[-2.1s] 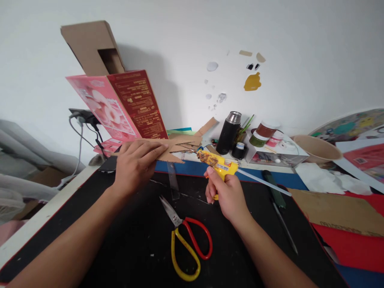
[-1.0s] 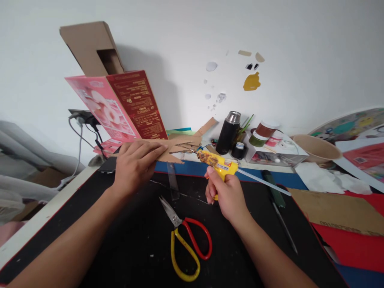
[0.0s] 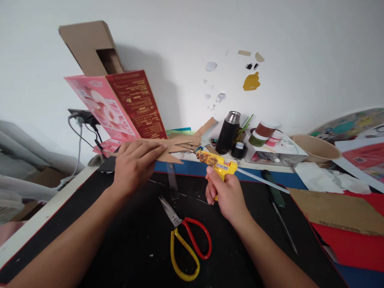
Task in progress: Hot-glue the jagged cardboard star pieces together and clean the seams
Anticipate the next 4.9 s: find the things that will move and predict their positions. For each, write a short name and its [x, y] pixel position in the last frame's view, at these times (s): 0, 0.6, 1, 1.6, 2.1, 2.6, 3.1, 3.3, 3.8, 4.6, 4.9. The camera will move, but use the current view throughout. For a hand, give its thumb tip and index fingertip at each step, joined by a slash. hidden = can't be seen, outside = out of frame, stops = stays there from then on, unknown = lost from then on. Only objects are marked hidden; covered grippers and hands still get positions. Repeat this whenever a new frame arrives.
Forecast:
yellow hot glue gun: [220, 165] [219, 165] [219, 165] [216, 167] [218, 166] [219, 165] [219, 165] [219, 165] [218, 166] [210, 168] [197, 181]
jagged cardboard star: [152, 149] [152, 149] [151, 149] [151, 149] [152, 149] [151, 149] [150, 148] [150, 149] [151, 149] [145, 143] [147, 146]
left hand: [158, 155]/[166, 147] [156, 154]/[165, 146] [158, 155]/[166, 146] [157, 154]/[165, 147] [158, 155]/[167, 147] [158, 156]/[167, 147] [156, 155]/[166, 146] [156, 155]/[166, 146] [157, 155]/[166, 147] [147, 148]/[157, 141] [150, 148]/[159, 141]
right hand: [206, 164]/[207, 184] [206, 165]/[207, 185] [206, 165]/[209, 189] [201, 167]/[209, 195] [205, 166]/[206, 188] [205, 164]/[208, 187] [205, 164]/[206, 185] [205, 164]/[205, 184] [205, 165]/[205, 184] [199, 169]/[201, 188] [194, 184]/[197, 183]

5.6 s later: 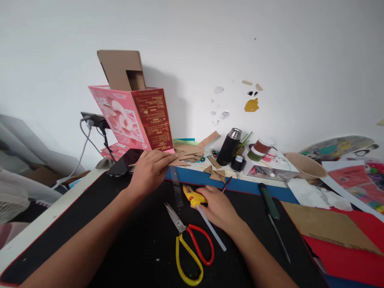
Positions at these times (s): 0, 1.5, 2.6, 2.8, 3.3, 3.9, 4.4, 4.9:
yellow hot glue gun: [196, 197] [162, 214] [166, 214] stops
jagged cardboard star: [164, 160] [161, 156] [175, 176] stops
left hand: [169, 162]/[177, 156] [165, 156]/[174, 151] [177, 176]/[188, 176] [176, 176]/[188, 177] [174, 177]/[187, 179] [172, 177]/[184, 178] stops
right hand: [196, 204]/[195, 193] [168, 221]/[169, 208] [207, 183]/[204, 182] [207, 183]/[203, 182] [206, 185]/[202, 185] [207, 185]/[203, 187] [212, 180]/[208, 183] [210, 180]/[213, 194]

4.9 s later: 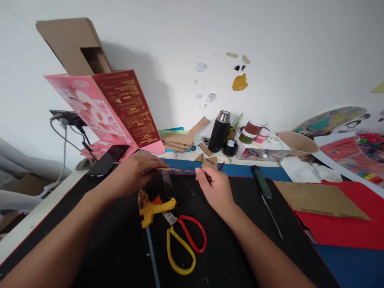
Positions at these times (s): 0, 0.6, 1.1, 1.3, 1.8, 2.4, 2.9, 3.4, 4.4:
right hand: [197, 169]/[202, 183] [192, 176]/[189, 175] [192, 177]/[189, 179] [192, 177]/[189, 178] [192, 177]/[190, 178] [193, 176]/[190, 178] [192, 175]/[189, 171] [190, 177]/[187, 176] [192, 171]/[190, 173]

